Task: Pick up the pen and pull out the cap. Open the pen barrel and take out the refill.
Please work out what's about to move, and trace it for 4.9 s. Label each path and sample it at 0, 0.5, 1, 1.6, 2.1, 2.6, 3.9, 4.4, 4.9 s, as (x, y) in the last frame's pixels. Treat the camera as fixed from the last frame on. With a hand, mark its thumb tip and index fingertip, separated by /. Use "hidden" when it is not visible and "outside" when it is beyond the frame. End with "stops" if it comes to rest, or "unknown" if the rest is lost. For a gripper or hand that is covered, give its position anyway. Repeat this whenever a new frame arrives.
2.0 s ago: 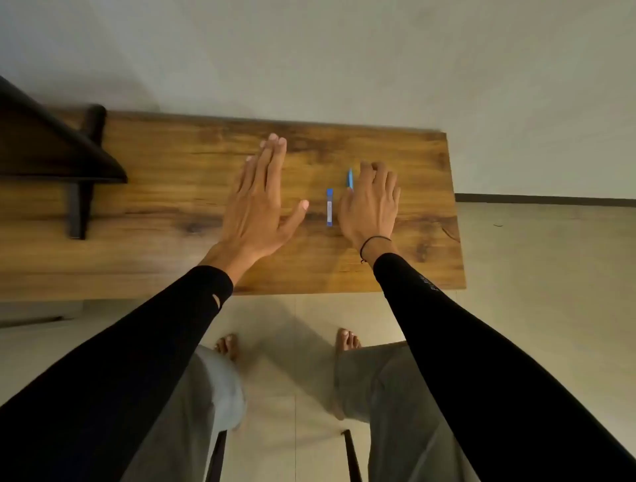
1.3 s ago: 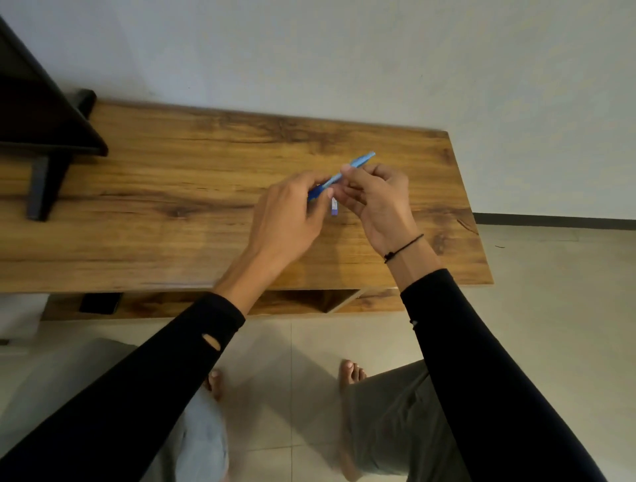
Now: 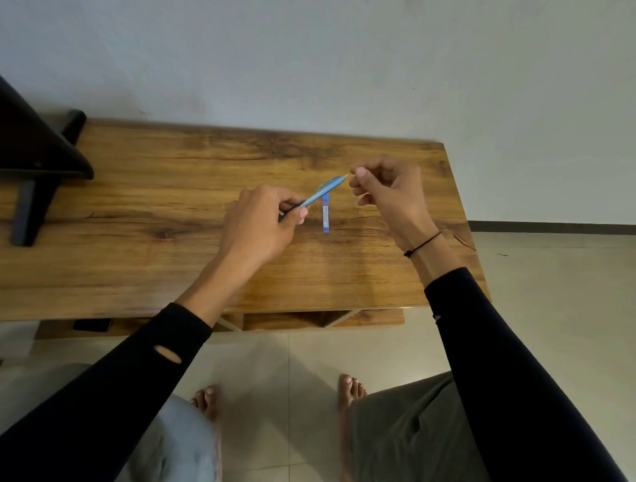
blue mechanical pencil: (312, 198) (317, 201) (311, 204) (321, 201) (370, 214) (393, 229) hidden hidden (407, 225)
translucent lead refill tube: (326, 214) (326, 214) (326, 214) (326, 214) (326, 214) (325, 211) (301, 213) (309, 197) (336, 185)
small blue tube cap: (326, 197) (326, 197) (326, 197) (326, 197) (326, 197) (326, 197) (339, 212) (339, 231) (339, 231)
clear pencil end cap: (353, 174) (354, 186) (356, 199) stops
tiny pencil eraser plug: (347, 176) (353, 177) (369, 208) stops
left hand: (308, 207)/(308, 198) (313, 208)/(314, 205) (308, 210)/(309, 207) (316, 210)/(320, 208) (341, 254)/(329, 235) (344, 211)/(318, 213) (311, 208)/(304, 202) (319, 193)/(308, 195) (342, 183)/(349, 171)
right hand: (362, 174)/(359, 173) (358, 169)/(357, 177) (372, 198)/(375, 205) (330, 189)/(324, 189) (365, 191)/(374, 199) (379, 208)/(406, 204) (343, 209)/(345, 218) (384, 153)/(348, 172) (416, 146)/(340, 128)

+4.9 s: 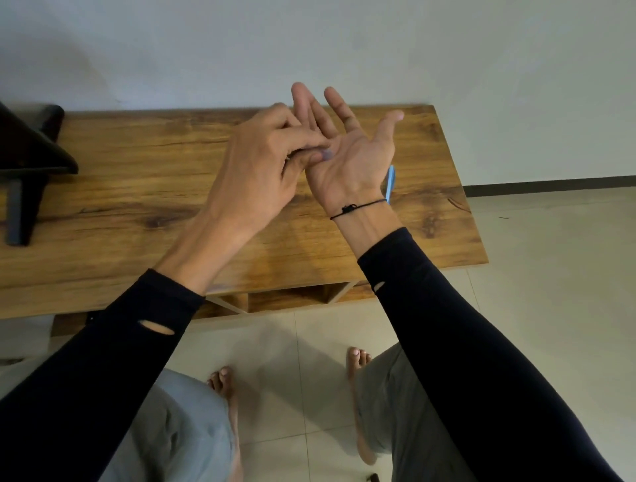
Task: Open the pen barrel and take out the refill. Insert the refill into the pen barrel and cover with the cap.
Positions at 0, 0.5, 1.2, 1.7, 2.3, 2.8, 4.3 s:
blue mechanical pencil: (390, 184) (390, 184) (390, 184) (390, 184) (390, 184) (390, 184) (286, 153)
translucent lead refill tube: (317, 153) (321, 145) (294, 185) (288, 196) stops
thin pencil lead: hidden hidden (345, 152) (341, 151) hidden hidden (276, 87)
left hand: (323, 150)/(329, 137) (319, 146)/(328, 136) (308, 177)/(305, 174) (305, 151)/(307, 145) (317, 150)/(312, 152) (295, 142)/(299, 150) (286, 109)/(289, 106)
right hand: (398, 104)/(319, 94) (403, 101)/(324, 93) (421, 93)/(341, 85) (416, 91)/(337, 85) (397, 86)/(324, 86) (353, 135)/(358, 153) (287, 138)/(290, 129)

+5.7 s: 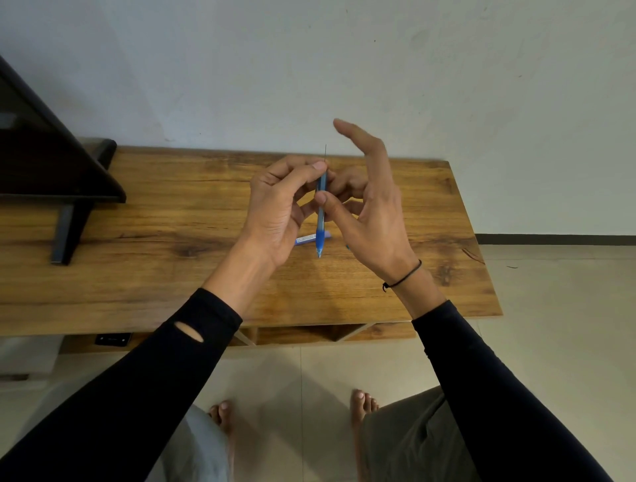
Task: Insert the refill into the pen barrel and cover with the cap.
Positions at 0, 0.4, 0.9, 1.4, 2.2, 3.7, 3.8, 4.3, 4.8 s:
blue mechanical pencil: (321, 212) (319, 215) (318, 211) (318, 199) (330, 187) (327, 199) (323, 196) (312, 200) (315, 204)
clear pencil end cap: (367, 215) (367, 215) (367, 215) (367, 215) (367, 215) (367, 215) (367, 215) (357, 205) (345, 194)
tiny pencil eraser plug: (378, 225) (378, 225) (378, 225) (378, 225) (371, 189) (350, 189) (345, 185) (339, 190) (341, 195)
left hand: (321, 171)/(326, 171) (319, 171)/(325, 171) (314, 180)/(327, 167) (324, 172)/(331, 166) (338, 190)/(342, 183) (337, 199)/(342, 190) (333, 197)/(339, 187) (325, 200)/(331, 191) (329, 203)/(335, 194)
right hand: (320, 192)/(345, 129) (318, 190)/(335, 151) (318, 187)/(339, 152) (385, 198)/(382, 195) (374, 188)/(378, 185) (383, 190)/(380, 180) (397, 210)/(386, 200) (362, 202)/(363, 200) (355, 191)/(353, 186)

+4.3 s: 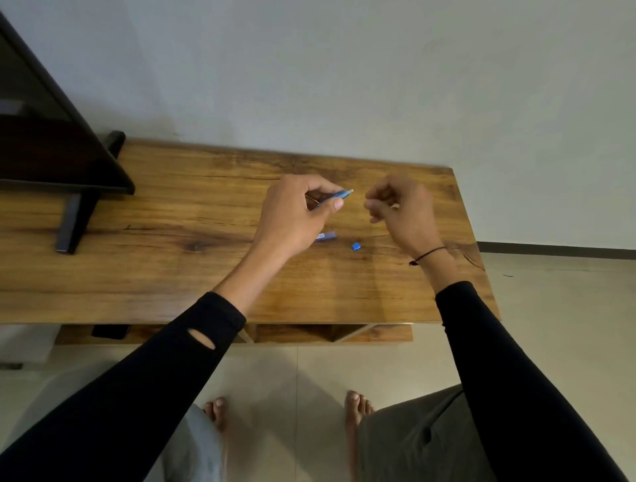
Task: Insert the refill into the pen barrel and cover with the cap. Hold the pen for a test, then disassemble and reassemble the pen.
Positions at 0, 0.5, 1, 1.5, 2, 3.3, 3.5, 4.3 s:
blue mechanical pencil: (331, 199) (336, 203) (330, 211) (342, 193) (431, 75) outside outside outside
clear pencil end cap: (367, 206) (357, 195) (352, 200) (356, 177) (424, 135) outside outside outside
left hand: (337, 200)/(343, 191) (340, 203)/(347, 195) (345, 207)/(346, 196) (357, 187)/(338, 167) (353, 179)/(362, 166) (380, 213)/(383, 221) (379, 215)/(381, 226) (363, 186)/(361, 203)
right hand: (371, 204)/(372, 202) (367, 192)/(365, 188) (353, 202)/(354, 195) (358, 171)/(348, 180) (441, 122)/(420, 128) outside outside outside

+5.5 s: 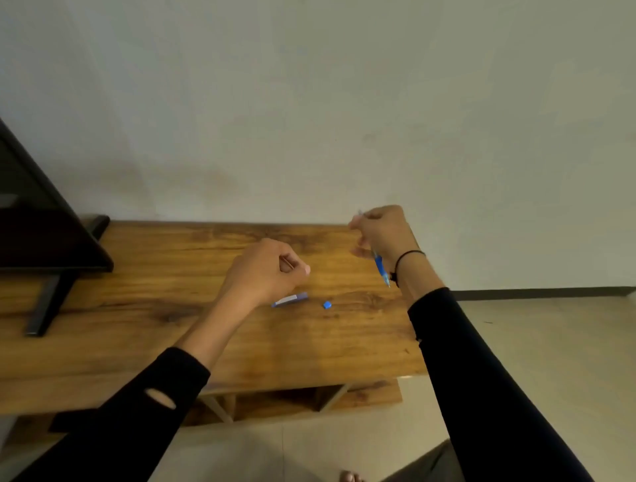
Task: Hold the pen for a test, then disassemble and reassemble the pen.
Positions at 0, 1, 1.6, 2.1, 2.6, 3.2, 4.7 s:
blue mechanical pencil: (376, 253) (347, 297) stops
translucent lead refill tube: (290, 299) (297, 300) (295, 293) (296, 291) (303, 285) (304, 285) (327, 298)
small blue tube cap: (327, 305) (327, 305) (325, 304) (317, 284) (317, 277) (317, 282) (323, 282)
clear pencil end cap: (360, 214) hidden (343, 265) hidden hidden hidden hidden
left hand: (306, 267)/(304, 273) (294, 298)/(290, 295) (295, 289)/(290, 287) (295, 288)/(291, 284) (301, 284)/(297, 280) (303, 281)/(298, 279) (344, 319)/(318, 267)
right hand: (356, 219)/(354, 232) (331, 269)/(347, 262) (331, 297)/(324, 301) (321, 287)/(321, 282) (320, 280)/(320, 274) (321, 284)/(320, 279) (348, 265)/(348, 253)

